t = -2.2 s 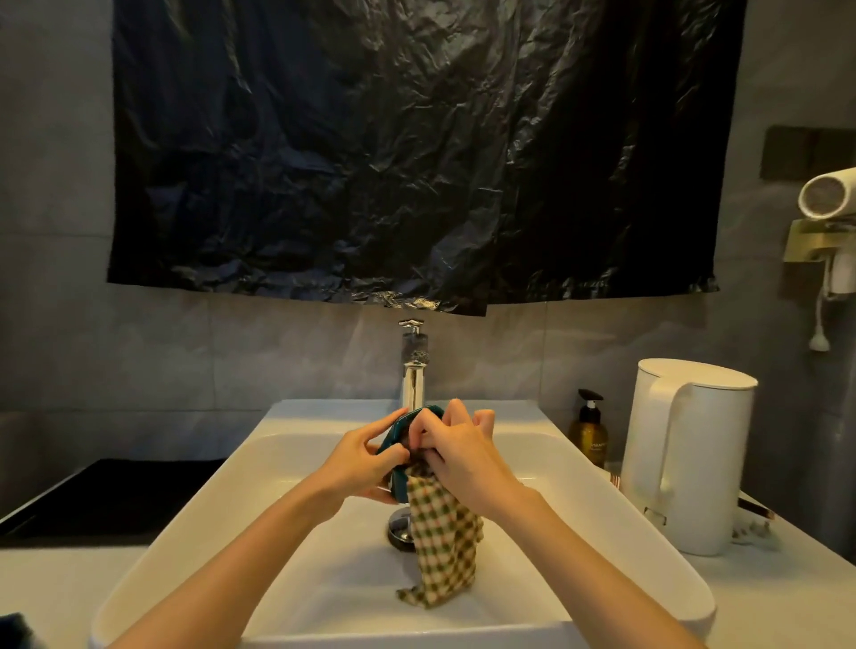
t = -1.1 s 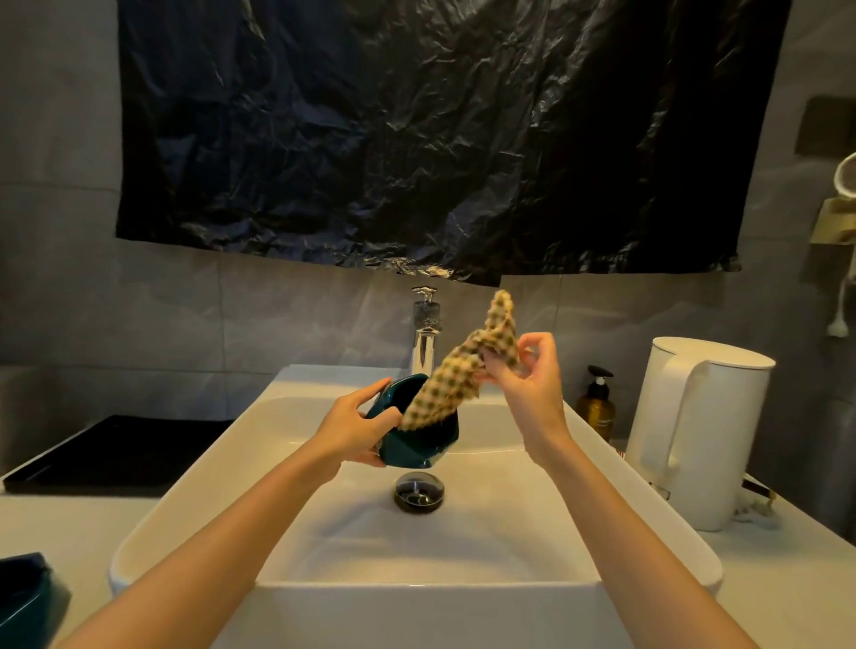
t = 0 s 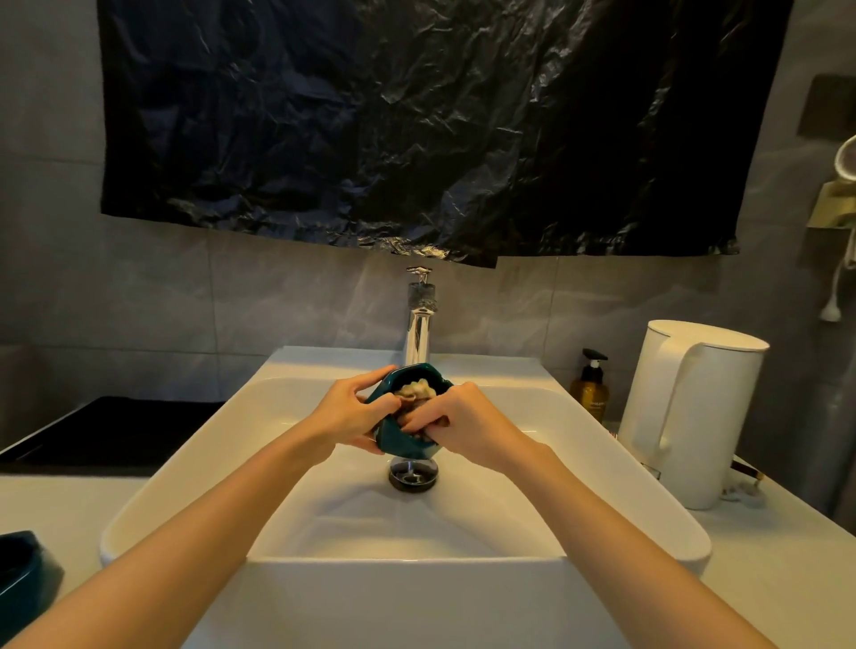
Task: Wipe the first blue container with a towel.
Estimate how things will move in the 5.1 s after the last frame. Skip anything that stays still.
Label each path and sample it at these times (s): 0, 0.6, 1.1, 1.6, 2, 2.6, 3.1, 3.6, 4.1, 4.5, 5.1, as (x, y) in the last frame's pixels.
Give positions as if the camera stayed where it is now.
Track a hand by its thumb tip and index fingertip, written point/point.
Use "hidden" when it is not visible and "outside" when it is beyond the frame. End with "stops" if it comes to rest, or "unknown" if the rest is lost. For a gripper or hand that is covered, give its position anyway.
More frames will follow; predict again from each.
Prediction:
teal faceted container: (411, 411) (409, 401) (407, 399) (408, 411) (407, 400) (405, 404) (403, 409) (401, 402) (397, 387) (392, 389) (394, 382)
checkered towel: (416, 397) (409, 400) (411, 398) (409, 411) (409, 403) (413, 406) (407, 428) (409, 409) (473, 361) (426, 385) (391, 429)
left hand: (396, 399)/(398, 364) (397, 389)/(398, 360) (394, 388)/(392, 357) (405, 399)/(407, 367) (393, 389)/(394, 359) (399, 391)/(399, 356) (398, 397)/(393, 358) (392, 390)/(386, 354) (384, 381)/(372, 340) (387, 378)/(377, 340) (377, 372)/(366, 340)
right hand: (419, 425)/(399, 418) (410, 411)/(380, 391) (418, 395)/(415, 382) (403, 405)/(395, 408) (405, 412)/(387, 414) (423, 412)/(409, 374) (401, 414)/(398, 421) (412, 403)/(407, 398) (501, 338)/(488, 356) (441, 351)/(441, 345) (392, 432)/(385, 403)

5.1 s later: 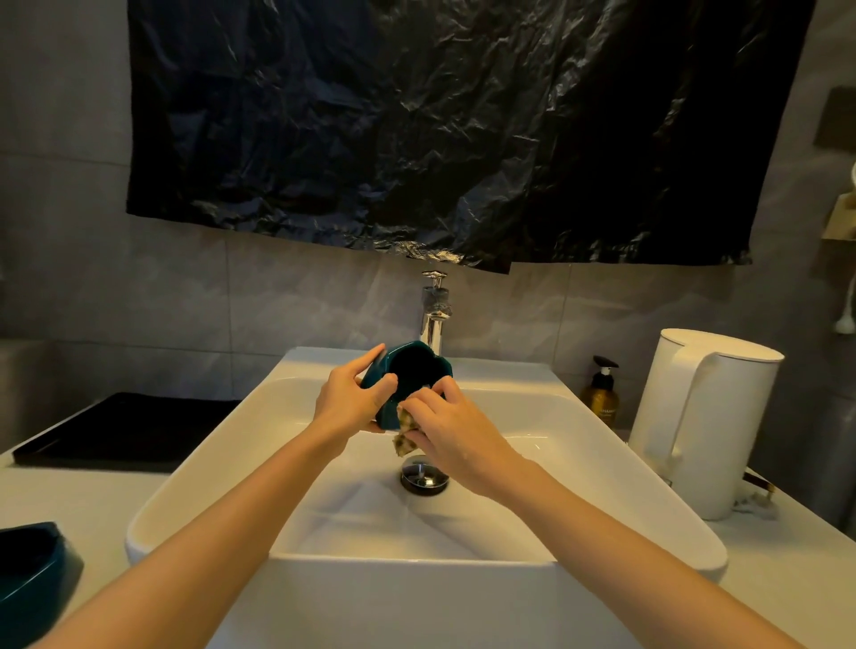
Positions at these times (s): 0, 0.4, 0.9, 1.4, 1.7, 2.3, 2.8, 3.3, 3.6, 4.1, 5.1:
checkered towel: (405, 431) (412, 439) (430, 434) (435, 414) (423, 421) (419, 431) (428, 431) (409, 431) (421, 443) (430, 437) (436, 433)
left hand: (392, 374)/(381, 342) (398, 380)/(388, 344) (401, 385)/(393, 347) (405, 375)/(401, 348) (409, 382)/(399, 332) (406, 385)/(400, 338) (404, 388)/(403, 343) (406, 372)/(399, 333) (405, 378)/(403, 341) (404, 373)/(400, 341) (407, 379)/(407, 349)
right hand: (407, 433)/(400, 405) (413, 441)/(406, 414) (439, 447)/(431, 428) (451, 445)/(446, 431) (427, 441)/(424, 417) (430, 447)/(424, 427) (440, 449)/(430, 433) (417, 449)/(419, 426) (433, 449)/(430, 434) (441, 445)/(436, 431) (457, 435)/(441, 424)

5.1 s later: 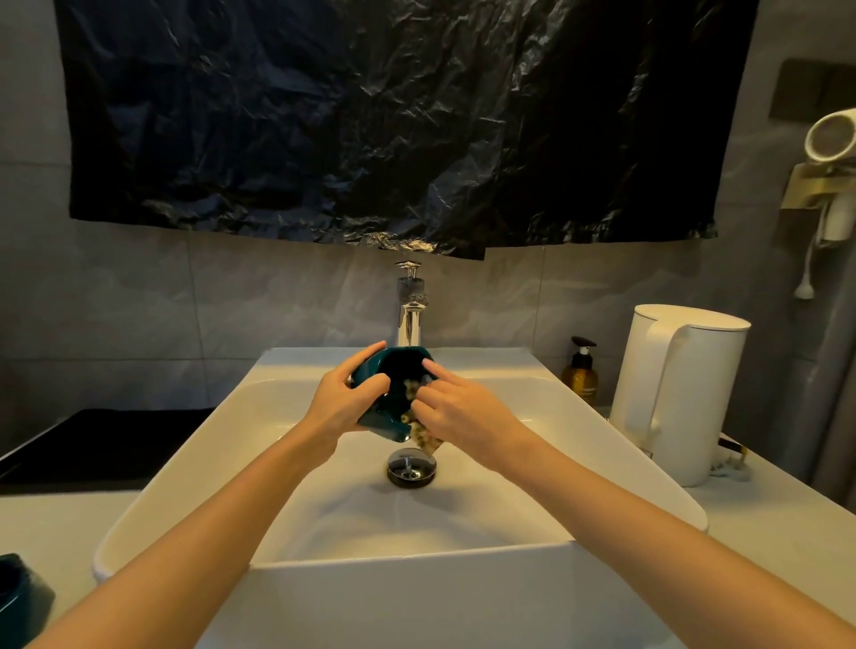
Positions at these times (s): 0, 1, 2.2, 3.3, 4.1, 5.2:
teal faceted container: (395, 392) (394, 401) (397, 403) (400, 400) (403, 419) (408, 438)
checkered towel: (420, 426) (410, 445) (426, 396) (465, 394) (435, 411) (425, 409)
left hand: (386, 373)/(385, 343) (390, 379)/(399, 357) (392, 376)/(399, 346) (383, 373)/(390, 374) (398, 384)/(403, 367) (405, 395)/(409, 385)
right hand: (441, 426)/(424, 416) (401, 451)/(394, 382) (428, 385)/(416, 367) (447, 361)/(468, 357) (435, 389)/(442, 406) (421, 389)/(416, 395)

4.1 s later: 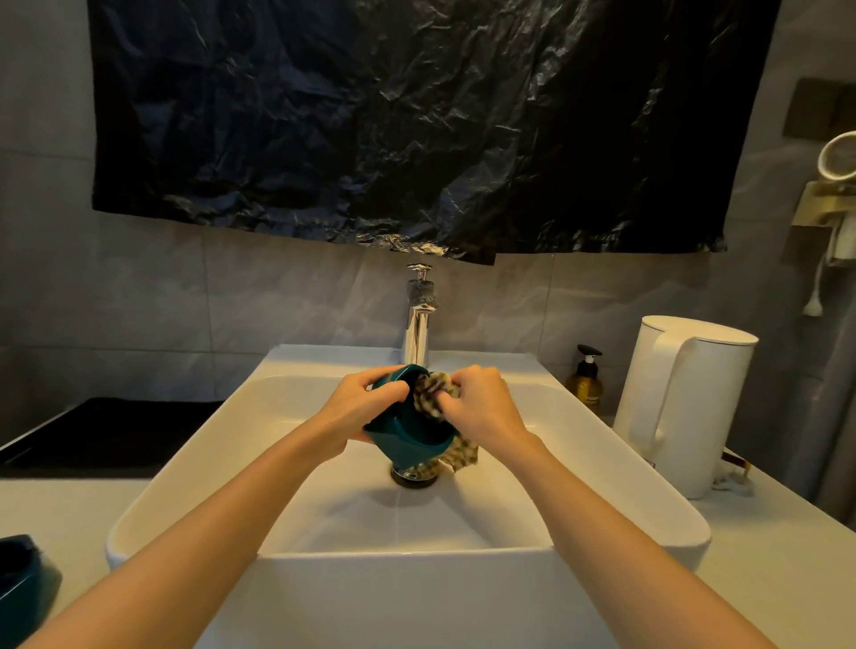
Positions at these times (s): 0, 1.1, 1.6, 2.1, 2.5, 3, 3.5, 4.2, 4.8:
teal faceted container: (409, 419) (414, 438) (393, 383) (396, 387) (396, 378) (421, 379) (404, 385) (403, 366) (397, 370)
checkered towel: (441, 412) (431, 410) (427, 399) (423, 430) (418, 427) (457, 408) (428, 383) (428, 428) (434, 428)
left hand: (406, 384)/(411, 368) (412, 395)/(417, 386) (379, 358)/(382, 339) (397, 374)/(393, 335) (396, 372)/(390, 326) (421, 382)/(404, 347) (401, 386)/(389, 377) (395, 380)/(388, 346) (384, 371)/(383, 342)
right hand: (441, 391)/(448, 408) (428, 390)/(423, 396) (422, 374)/(409, 383) (420, 400)/(416, 411) (420, 396)/(413, 405) (460, 369)/(455, 372) (438, 367)/(421, 350) (434, 373)/(422, 383) (422, 375)/(424, 350)

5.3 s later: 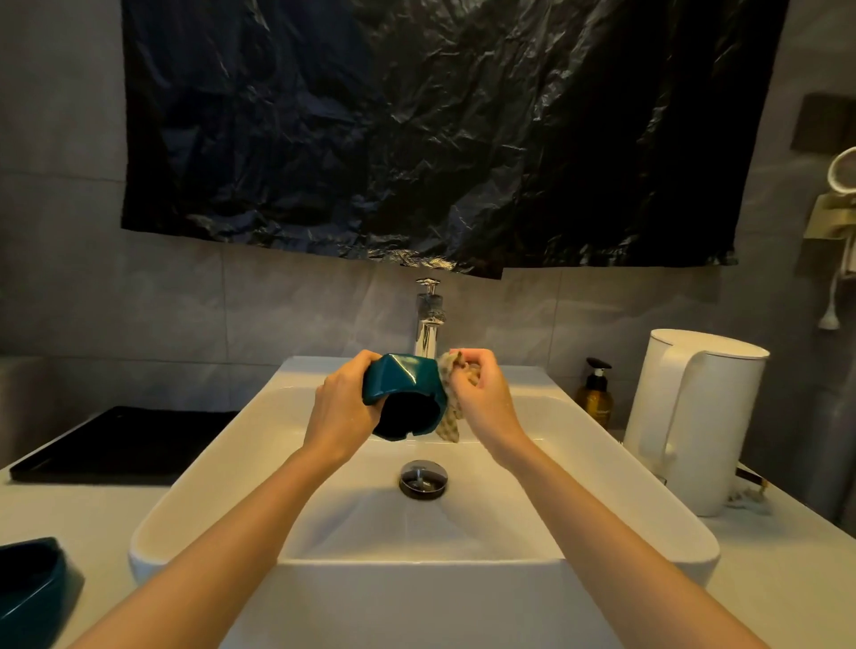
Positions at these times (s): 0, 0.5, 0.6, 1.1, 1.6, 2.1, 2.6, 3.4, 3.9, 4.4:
teal faceted container: (404, 395) (397, 390) (397, 391) (395, 394) (389, 411) (398, 384) (402, 388) (404, 391) (394, 398) (386, 417)
checkered towel: (453, 389) (441, 368) (438, 370) (419, 357) (405, 371) (435, 351) (435, 354) (430, 363) (408, 376) (418, 357)
left hand: (389, 390)/(385, 362) (382, 388)/(378, 361) (382, 389)/(376, 358) (382, 392)/(377, 362) (382, 399)/(385, 370) (391, 376)/(384, 351) (399, 377)/(395, 351) (407, 383)/(394, 356) (393, 381)/(382, 363) (390, 384)/(386, 362)
right hand: (451, 363)/(451, 354) (429, 365)/(434, 351) (433, 364)/(429, 356) (416, 377)/(409, 362) (399, 390)/(394, 369) (432, 368)/(428, 350) (431, 370)/(434, 343) (429, 382)/(427, 345) (415, 378)/(405, 342) (389, 390)/(377, 357)

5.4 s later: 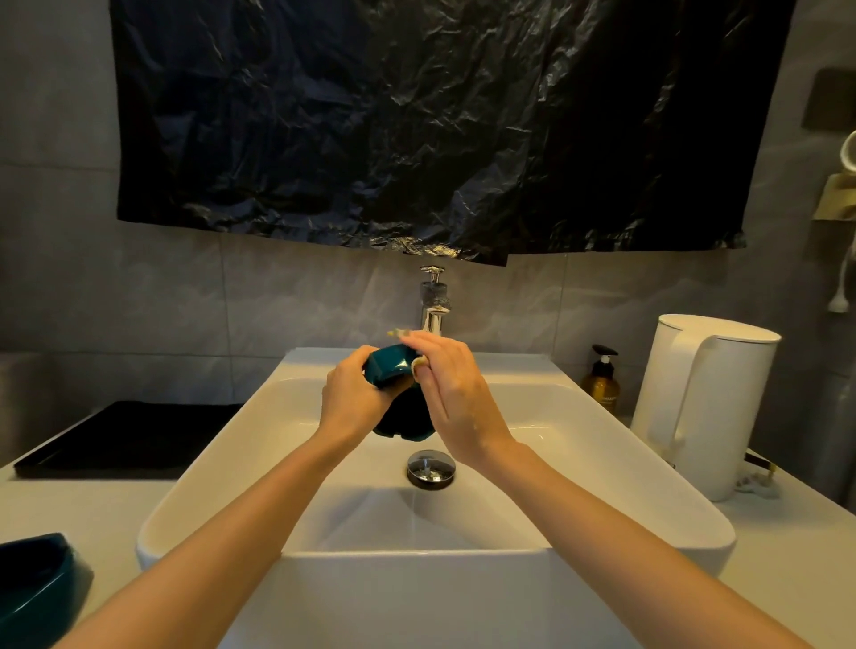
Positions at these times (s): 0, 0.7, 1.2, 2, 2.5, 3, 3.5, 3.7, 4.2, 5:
teal faceted container: (399, 389) (419, 366) (409, 393) (399, 402) (401, 410) (405, 401) (400, 366) (416, 372) (400, 400) (397, 392)
checkered towel: (412, 355) (444, 422) (429, 358) (407, 347) (404, 358) (405, 369) (421, 424) (444, 427) (421, 385) (415, 374)
left hand: (413, 370)/(395, 354) (416, 363)/(401, 351) (406, 382)/(400, 360) (396, 384)/(387, 359) (398, 387)/(390, 369) (406, 381)/(394, 364) (389, 355)/(381, 341) (408, 369)/(395, 343) (404, 383)/(398, 357) (400, 377)/(388, 354)
right hand: (421, 360)/(408, 331) (452, 356)/(452, 329) (423, 375)/(425, 330) (405, 372)/(398, 348) (405, 375)/(391, 360) (416, 363)/(403, 344) (423, 368)/(429, 332) (449, 366)/(446, 336) (420, 390)/(405, 350) (429, 379)/(408, 341)

